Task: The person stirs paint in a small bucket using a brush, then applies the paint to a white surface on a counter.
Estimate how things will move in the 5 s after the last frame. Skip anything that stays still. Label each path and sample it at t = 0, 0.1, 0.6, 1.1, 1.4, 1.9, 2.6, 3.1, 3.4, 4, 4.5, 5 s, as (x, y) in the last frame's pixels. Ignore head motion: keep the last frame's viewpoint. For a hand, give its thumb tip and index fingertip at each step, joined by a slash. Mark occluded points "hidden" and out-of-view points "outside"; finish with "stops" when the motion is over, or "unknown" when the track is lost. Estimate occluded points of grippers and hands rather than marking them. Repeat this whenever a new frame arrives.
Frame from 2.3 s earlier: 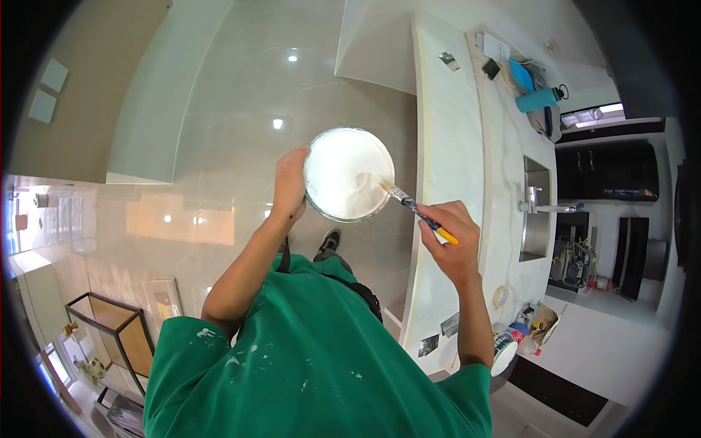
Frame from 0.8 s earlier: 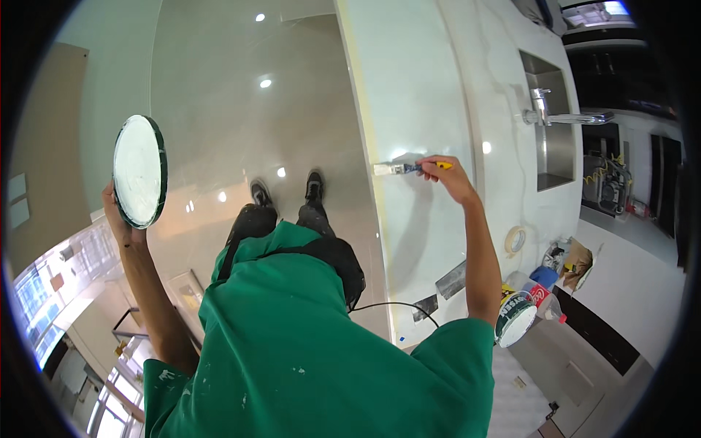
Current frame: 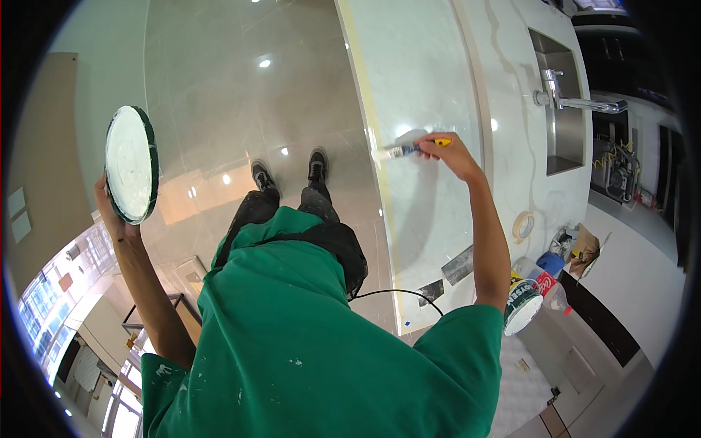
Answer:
round green-rimmed paint lid with white paint: (130, 164) (132, 164) (134, 159) (136, 156) (136, 155) (139, 149) (138, 155) (137, 158) (138, 159) (132, 112) (128, 106) (134, 102)
paintbrush with blue and yellow handle: (413, 148) (412, 158) (413, 174) (416, 168) (419, 213) (417, 183) (399, 82) (396, 66) (396, 75) (395, 64) (384, 55) (394, 64)
left hand: (104, 177)/(117, 163) (105, 176)/(117, 162) (106, 169)/(122, 155) (108, 167)/(123, 152) (109, 164)/(124, 150) (108, 159)/(124, 143) (106, 165)/(120, 150) (104, 169)/(118, 156) (104, 173)/(117, 158) (99, 121)/(114, 109) (94, 112)/(109, 102) (99, 111)/(115, 101)
right hand: (422, 143)/(417, 145) (422, 149)/(417, 150) (424, 172)/(419, 172) (426, 169)/(420, 167) (425, 205)/(420, 205) (424, 180)/(420, 180) (412, 79)/(407, 83) (406, 61)/(402, 64) (404, 64)/(401, 69) (402, 55)/(400, 61) (394, 40)/(391, 46) (403, 59)/(399, 62)

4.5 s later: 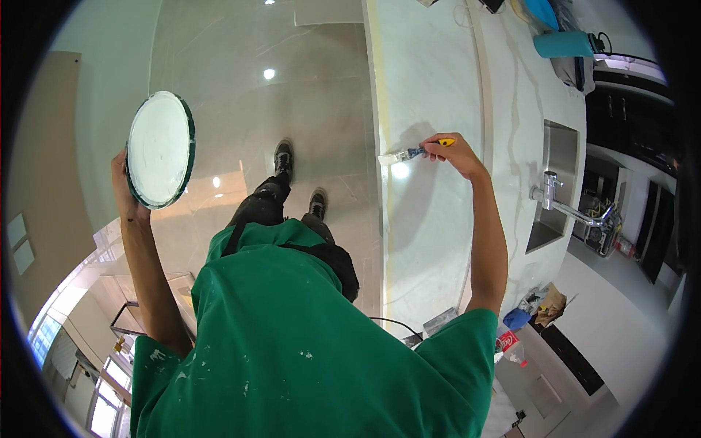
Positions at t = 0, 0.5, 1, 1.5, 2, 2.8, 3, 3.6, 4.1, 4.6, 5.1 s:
round green-rimmed paint lid with white paint: (160, 150) (168, 146) (253, 126) (283, 48) outside outside outside outside (179, 1) stops
paintbrush with blue and yellow handle: (416, 151) (422, 160) (402, 113) (338, 52) outside outside outside (438, 37) (423, 78) (423, 85) (423, 87)
left hand: (122, 150)/(138, 140) (127, 151)/(145, 140) (200, 110)/(217, 109) (237, 33)/(252, 35) outside outside outside outside (149, 0)/outside stops
right hand: (429, 141)/(424, 142) (431, 158)/(427, 158) (419, 123)/(413, 110) (352, 63)/(343, 40) outside outside outside (450, 38)/(443, 39) (433, 76)/(426, 77) (426, 80)/(422, 83) (428, 83)/(422, 84)

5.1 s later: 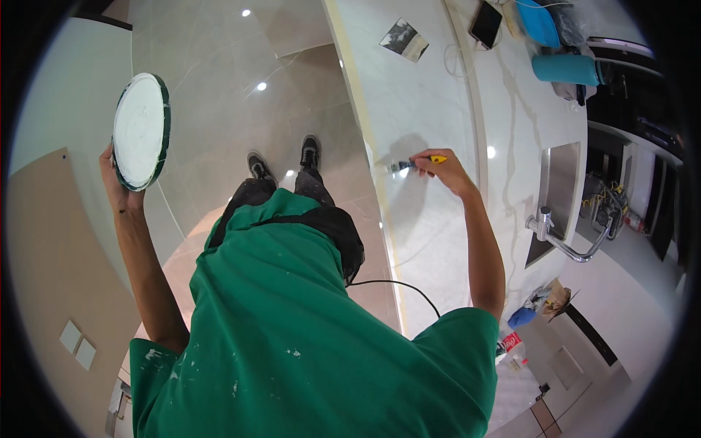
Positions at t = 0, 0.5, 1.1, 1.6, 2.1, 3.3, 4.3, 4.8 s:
round green-rimmed paint lid with white paint: (141, 131) (148, 126) (147, 123) (145, 121) (141, 128) (143, 142) (165, 124) (169, 42)
paintbrush with blue and yellow handle: (412, 164) (414, 200) (416, 209) (412, 183) (400, 104) (393, 78) outside (171, 32)
left hand: (111, 147)/(125, 132) (117, 140)/(131, 126) (115, 136)/(131, 122) (114, 136)/(125, 125) (108, 143)/(122, 129) (111, 160)/(123, 146) (121, 140)/(136, 128) (133, 49)/(146, 44)
right hand: (417, 160)/(411, 159) (419, 197)/(416, 195) (420, 205)/(417, 205) (418, 178)/(413, 178) (406, 103)/(402, 101) (400, 70)/(396, 74) outside (182, 31)/(171, 20)

